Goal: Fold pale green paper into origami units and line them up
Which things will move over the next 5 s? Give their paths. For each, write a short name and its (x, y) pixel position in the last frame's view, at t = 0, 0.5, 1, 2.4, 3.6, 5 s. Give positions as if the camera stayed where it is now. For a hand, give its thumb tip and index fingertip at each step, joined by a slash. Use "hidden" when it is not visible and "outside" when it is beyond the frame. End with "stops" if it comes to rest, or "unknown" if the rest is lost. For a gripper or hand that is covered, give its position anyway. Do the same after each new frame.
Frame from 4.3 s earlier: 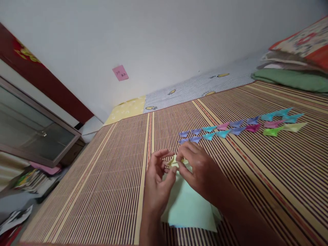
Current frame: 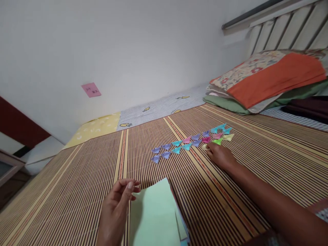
pale green paper sheet: (154, 214) (154, 214) (154, 214) outside hidden hidden
left hand: (133, 182)/(135, 183) (134, 182)/(135, 183) (132, 181)/(134, 183) outside unknown
right hand: (205, 150)/(207, 147) (217, 146)/(212, 142) (212, 146)/(209, 145) outside unknown

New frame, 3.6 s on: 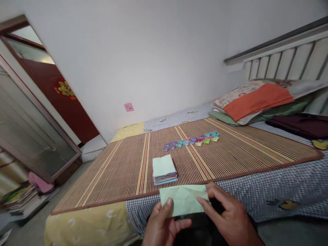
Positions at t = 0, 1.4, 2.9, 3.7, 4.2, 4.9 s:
pale green paper sheet: (183, 200) (185, 178) (181, 180) (184, 182) (185, 184) (192, 190)
left hand: (175, 198)/(178, 193) (185, 178)/(182, 174) (173, 175)/(176, 172) (179, 178)/(182, 175) (182, 177)/(184, 176) (192, 185)/(193, 183)
right hand: (201, 194)/(209, 207) (193, 174)/(196, 175) (193, 185)/(192, 190) (191, 179)/(196, 191) (192, 178)/(198, 191) (189, 179)/(196, 189)

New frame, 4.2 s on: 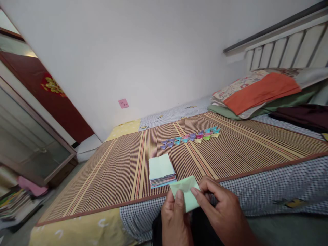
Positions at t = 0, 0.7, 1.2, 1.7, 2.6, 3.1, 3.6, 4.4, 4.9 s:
pale green paper sheet: (186, 193) (195, 200) (184, 195) (185, 190) (172, 190) (176, 188) (177, 188) (177, 189) (183, 197)
left hand: (182, 187)/(184, 183) (196, 196)/(195, 191) (178, 190)/(185, 194) (173, 191)/(189, 194) (173, 191)/(176, 191) (182, 195)/(181, 185) (177, 194)/(173, 195) (174, 194)/(172, 194) (176, 199)/(171, 186)
right hand: (195, 186)/(203, 203) (191, 187)/(200, 199) (187, 203)/(195, 218) (194, 185)/(197, 199) (192, 198)/(186, 204) (190, 190)/(195, 201) (190, 191)/(197, 204) (197, 196)/(201, 208) (196, 204)/(193, 208)

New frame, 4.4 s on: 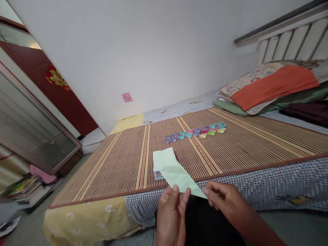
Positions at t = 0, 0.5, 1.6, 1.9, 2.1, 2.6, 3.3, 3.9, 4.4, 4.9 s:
pale green paper sheet: (181, 180) (189, 187) (188, 187) (190, 190) (190, 190) (187, 192) (193, 197) (187, 190) (187, 182) (176, 148)
left hand: (178, 184)/(176, 184) (181, 189)/(176, 177) (191, 190)/(193, 186) (196, 194)/(197, 191) (193, 192)/(194, 190) (194, 192)/(195, 194) (190, 193)/(193, 205) (177, 190)/(184, 209) (190, 182)/(190, 191) (175, 146)/(175, 152)
right hand: (201, 187)/(205, 199) (201, 194)/(198, 197) (200, 186)/(205, 199) (200, 187)/(205, 198) (201, 184)/(203, 182) (197, 193)/(191, 185) (191, 171)/(190, 173) (188, 186)/(195, 196) (180, 177)/(184, 180) (171, 138)/(174, 145)

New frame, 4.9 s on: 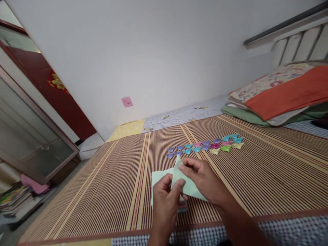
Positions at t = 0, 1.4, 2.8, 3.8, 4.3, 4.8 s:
pale green paper sheet: (184, 180) (163, 168) (162, 157) (158, 163) (162, 161) (165, 160)
left hand: (184, 176)/(182, 185) (163, 160)/(169, 160) (161, 159)/(158, 154) (156, 163)/(152, 158) (159, 162)/(159, 158) (164, 168)/(162, 154)
right hand: (177, 166)/(181, 174) (164, 161)/(167, 163) (167, 156)/(167, 163) (168, 158)/(163, 162) (171, 154)/(164, 152) (171, 152)/(167, 151)

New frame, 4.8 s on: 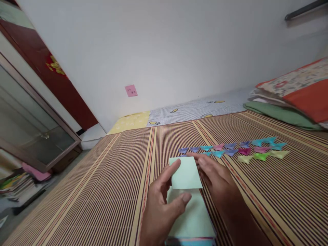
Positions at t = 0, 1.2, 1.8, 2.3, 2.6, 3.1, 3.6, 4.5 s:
pale green paper sheet: (186, 174) (179, 185) (184, 188) (188, 182) (178, 174) (183, 177) (179, 176) (179, 177)
left hand: (188, 188)/(180, 163) (172, 168)/(177, 180) (187, 180)/(180, 185) (197, 184)/(195, 188) (182, 173)/(183, 170) (172, 175)/(171, 161) (168, 174)/(173, 168) (175, 171)/(177, 169)
right hand: (195, 161)/(187, 158) (182, 173)/(183, 175) (185, 171)/(185, 180) (191, 161)/(195, 176) (187, 164)/(191, 178) (190, 164)/(197, 180) (191, 163)/(185, 164) (182, 168)/(185, 177)

